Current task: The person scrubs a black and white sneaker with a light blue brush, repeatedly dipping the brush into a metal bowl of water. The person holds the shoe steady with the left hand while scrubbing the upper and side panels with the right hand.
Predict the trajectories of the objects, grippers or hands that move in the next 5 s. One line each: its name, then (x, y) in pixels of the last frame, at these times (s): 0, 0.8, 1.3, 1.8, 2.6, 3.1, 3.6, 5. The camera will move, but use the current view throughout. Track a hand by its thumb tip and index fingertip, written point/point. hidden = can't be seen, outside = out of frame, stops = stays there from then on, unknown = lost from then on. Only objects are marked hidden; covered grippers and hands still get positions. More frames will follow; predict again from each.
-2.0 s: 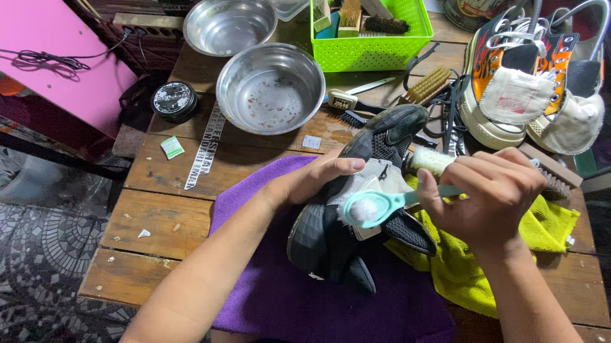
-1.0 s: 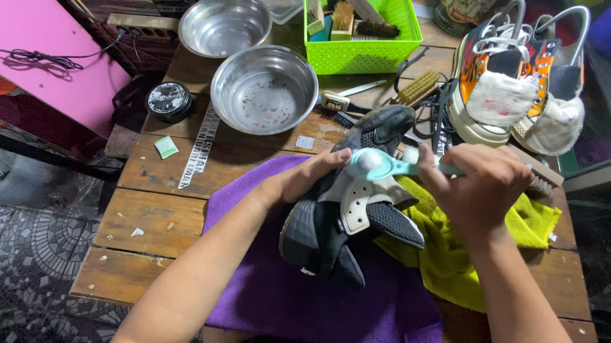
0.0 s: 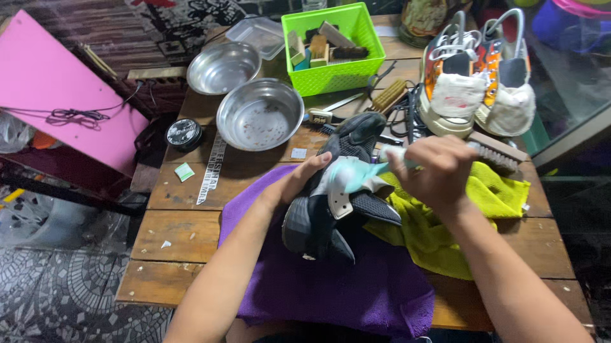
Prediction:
light blue scrubbing brush: (382, 168) (386, 156) (398, 151) (397, 148) (363, 183) (364, 187) (373, 178) (385, 173)
left hand: (329, 155)/(343, 164) (335, 151)/(352, 166) (330, 152)/(351, 162) (327, 155)/(347, 162) (328, 154)/(352, 159) (328, 153)/(349, 170) (327, 154)/(350, 166) (325, 206)/(344, 140)
right hand: (387, 150)/(411, 166) (393, 140)/(412, 159) (399, 137)/(420, 154) (398, 149)/(416, 149) (358, 177)/(384, 179) (357, 188)/(383, 180) (368, 172)/(398, 174) (379, 159)/(409, 169)

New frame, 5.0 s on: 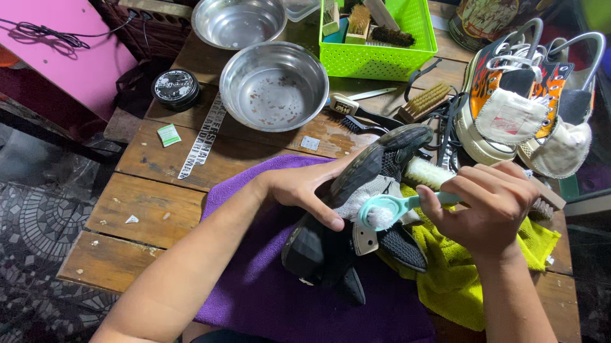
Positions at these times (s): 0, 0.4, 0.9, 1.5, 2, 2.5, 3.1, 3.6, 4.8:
black and white sneaker: (355, 210) (354, 210) (353, 208) (351, 207) (349, 203) stops
light blue scrubbing brush: (420, 201) (433, 194) (409, 218) (427, 198) (433, 185) (435, 184) (434, 184) (446, 180) (445, 181)
left hand: (339, 228)/(373, 146) (336, 212)/(370, 149) (339, 226)/(369, 144) (354, 188)/(382, 151) (351, 186)/(381, 157) (345, 182)/(372, 163) (341, 178)/(355, 190) (342, 177)/(351, 192) (347, 184)/(365, 161)
right hand: (418, 183)/(449, 202) (432, 176)/(459, 194) (405, 206)/(444, 216) (425, 181)/(452, 200) (435, 164)/(460, 191) (435, 166)/(458, 189) (436, 170)/(455, 191) (450, 163)/(471, 181) (446, 162)/(474, 183)

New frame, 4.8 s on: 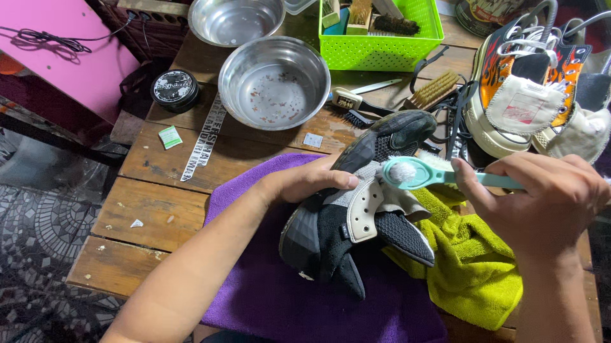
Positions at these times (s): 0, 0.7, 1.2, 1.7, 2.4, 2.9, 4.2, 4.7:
light blue scrubbing brush: (456, 177) (452, 170) (456, 167) (458, 170) (336, 79) (331, 85) (407, 95) (457, 177)
left hand: (352, 183)/(372, 158) (352, 182)/(377, 159) (352, 181)/(377, 166) (349, 181)/(372, 165) (353, 177)/(362, 192) (350, 174)/(369, 185) (351, 179)/(362, 194) (352, 192)/(383, 150)
right hand: (457, 157)/(488, 178) (454, 147)/(479, 173) (460, 146)/(489, 176) (462, 149)/(489, 176) (329, 83)/(357, 91) (331, 86)/(349, 92) (410, 93)/(422, 91) (456, 159)/(484, 190)

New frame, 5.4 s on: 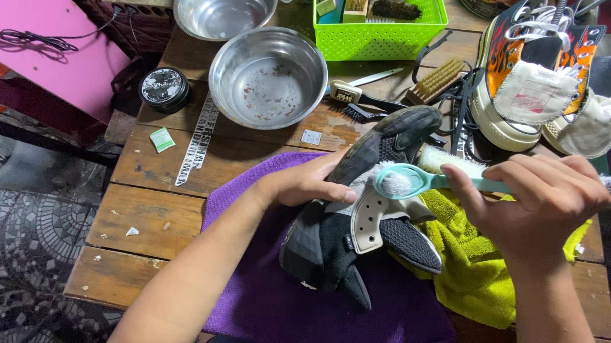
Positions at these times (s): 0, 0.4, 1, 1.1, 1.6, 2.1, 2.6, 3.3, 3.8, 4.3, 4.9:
black and white sneaker: (357, 205) (359, 209) (358, 208) (357, 207) (349, 201) (349, 199) (360, 212) (364, 215) stops
light blue scrubbing brush: (451, 182) (446, 186) (435, 188) (434, 186) (438, 183) (454, 183) (436, 188) (443, 199) (456, 194) (449, 196) (448, 190)
left hand: (353, 197)/(379, 151) (356, 201)/(385, 153) (352, 199)/(378, 168) (352, 198)/(378, 170) (342, 189)/(362, 165) (333, 187)/(363, 179) (358, 202)/(385, 153) (356, 210)/(379, 145) (356, 212)/(381, 145) (357, 214)/(383, 146) (354, 225)/(383, 145)
right hand: (443, 161)/(489, 192) (441, 161)/(483, 193) (438, 163)/(467, 192) (438, 160)/(468, 192) (444, 159)/(470, 189) (456, 162)/(485, 186) (440, 165)/(469, 190) (441, 166)/(480, 198) (458, 167)/(498, 197) (452, 164)/(488, 196) (455, 160)/(481, 193)

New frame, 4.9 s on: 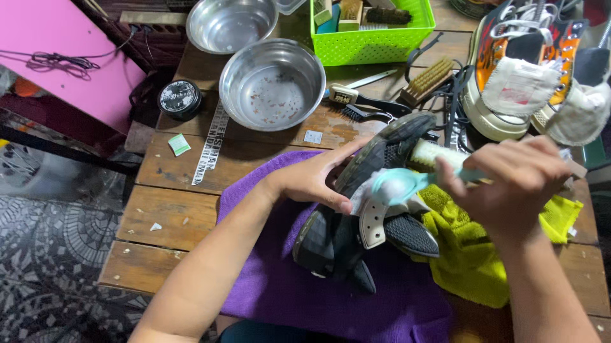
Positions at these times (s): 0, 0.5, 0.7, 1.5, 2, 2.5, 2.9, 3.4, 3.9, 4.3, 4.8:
light blue scrubbing brush: (437, 177) (441, 177) (423, 187) (418, 193) (445, 175) (424, 182) (420, 185) (429, 176) (441, 175) (438, 172) (428, 180)
left hand: (351, 212)/(378, 140) (351, 199)/(374, 134) (350, 193)/(377, 132) (350, 185)/(355, 119) (355, 188)/(355, 119) (351, 184)/(359, 121) (349, 184)/(363, 122) (351, 187)/(364, 123) (350, 184)/(364, 122) (351, 185)/(364, 126) (348, 185)/(363, 128)
right hand: (442, 149)/(467, 179) (440, 153)/(472, 183) (410, 167)/(453, 187) (406, 169)/(450, 193) (445, 149)/(471, 177) (421, 159)/(449, 182) (416, 159)/(440, 182) (431, 150)/(450, 178) (442, 148)/(458, 174) (438, 146)/(456, 170) (423, 157)/(442, 175)

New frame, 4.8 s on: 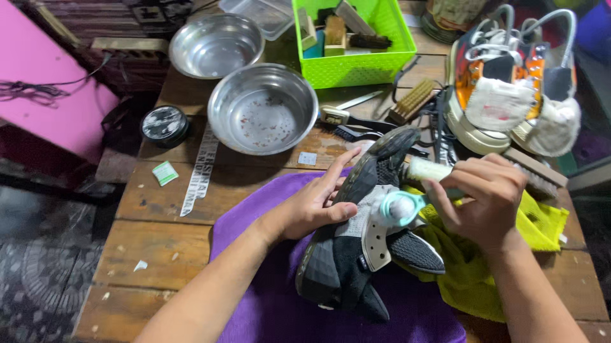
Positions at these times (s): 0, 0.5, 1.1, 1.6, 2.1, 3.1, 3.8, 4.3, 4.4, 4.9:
light blue scrubbing brush: (430, 198) (429, 204) (425, 206) (433, 195) (440, 190) (419, 205) (430, 199) (439, 192) (434, 196) (449, 192)
left hand: (356, 209)/(362, 150) (357, 211)/(365, 149) (355, 208)/(352, 142) (358, 210)/(356, 143) (360, 206)/(360, 143) (356, 204)/(362, 143) (354, 201)/(365, 145) (343, 202)/(367, 146) (343, 204)/(366, 148) (349, 205)/(370, 150)
right hand: (424, 176)/(442, 193) (420, 179)/(442, 196) (424, 180)/(448, 206) (440, 170)/(461, 197) (448, 164)/(468, 195) (413, 183)/(432, 201) (424, 176)/(447, 195) (435, 170)/(456, 190) (429, 173)/(449, 192) (447, 166)/(467, 191)

